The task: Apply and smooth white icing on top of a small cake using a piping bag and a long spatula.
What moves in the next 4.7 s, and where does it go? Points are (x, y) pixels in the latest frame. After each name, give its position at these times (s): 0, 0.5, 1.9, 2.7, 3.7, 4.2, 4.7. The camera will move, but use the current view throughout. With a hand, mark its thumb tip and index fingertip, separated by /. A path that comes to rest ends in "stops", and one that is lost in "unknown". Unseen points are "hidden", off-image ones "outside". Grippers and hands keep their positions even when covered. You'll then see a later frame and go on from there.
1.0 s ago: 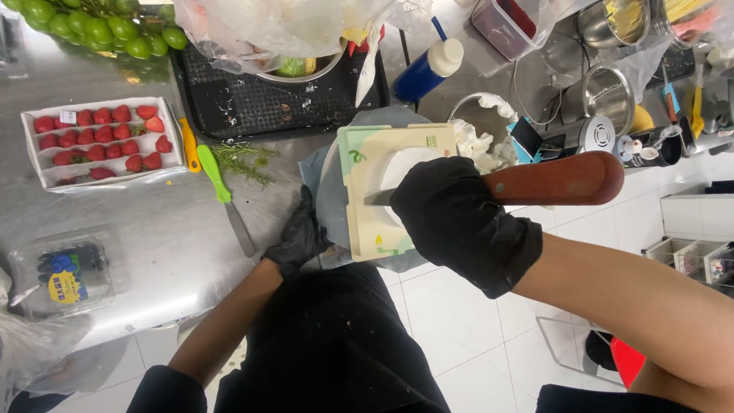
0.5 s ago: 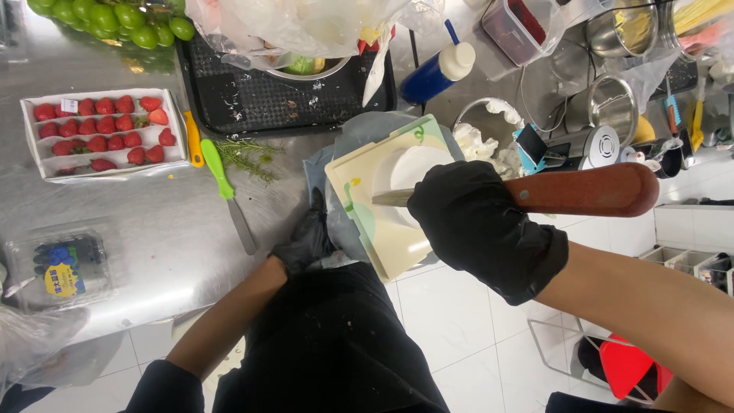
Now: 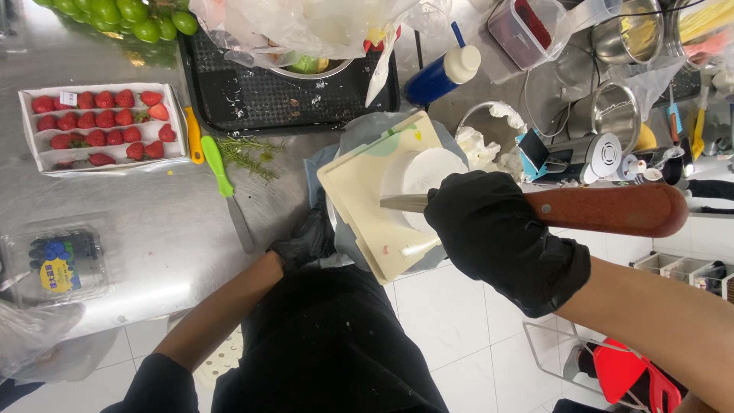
long wooden-handled icing spatula: (530, 206) (541, 228) (498, 250) (431, 264) (468, 255) (452, 256) (439, 260)
small white iced cake on square board: (415, 187) (423, 190) (416, 189) (389, 183) (387, 188) stops
grey cake turntable: (392, 193) (393, 191) (390, 193) (372, 192) (366, 193) (367, 188) (373, 188)
left hand: (293, 162)/(332, 166) (282, 149)/(331, 155) (297, 173)/(328, 174) (289, 181)/(317, 190) (273, 170)/(307, 190) (262, 159)/(306, 177) (258, 155)/(303, 176)
right hand: (444, 217)/(457, 212) (453, 224)/(467, 216) (494, 278)/(497, 267) (433, 281)/(440, 273) (459, 271)/(465, 261) (447, 279)/(452, 272) (443, 276)/(447, 267)

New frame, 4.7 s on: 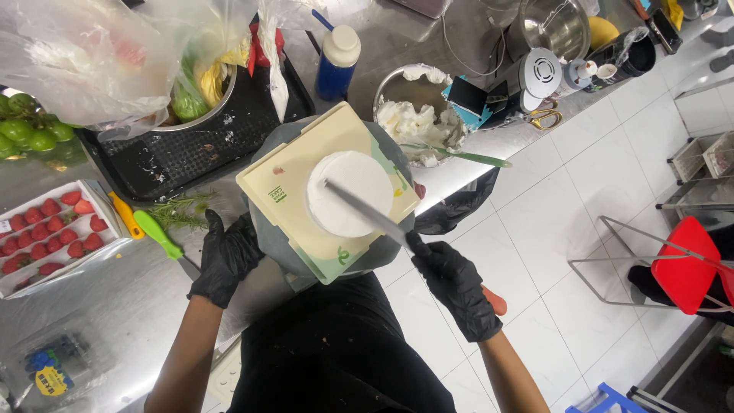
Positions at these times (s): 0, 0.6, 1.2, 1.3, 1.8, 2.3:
long wooden-handled icing spatula: (411, 243) (409, 249) (418, 199) (415, 208) (418, 211) (461, 185)
small white iced cake on square board: (347, 194) (344, 197) (339, 198) (340, 198) (338, 198) (332, 198)
left hand: (207, 212)/(259, 213) (208, 208)/(260, 208) (209, 206)/(261, 205) (215, 213)/(264, 215) (220, 204)/(268, 212) (211, 204)/(260, 209)
right hand: (419, 257)/(422, 246) (418, 261)/(419, 248) (422, 218)/(415, 188) (421, 226)/(413, 198) (426, 228)/(417, 200) (456, 212)/(457, 191)

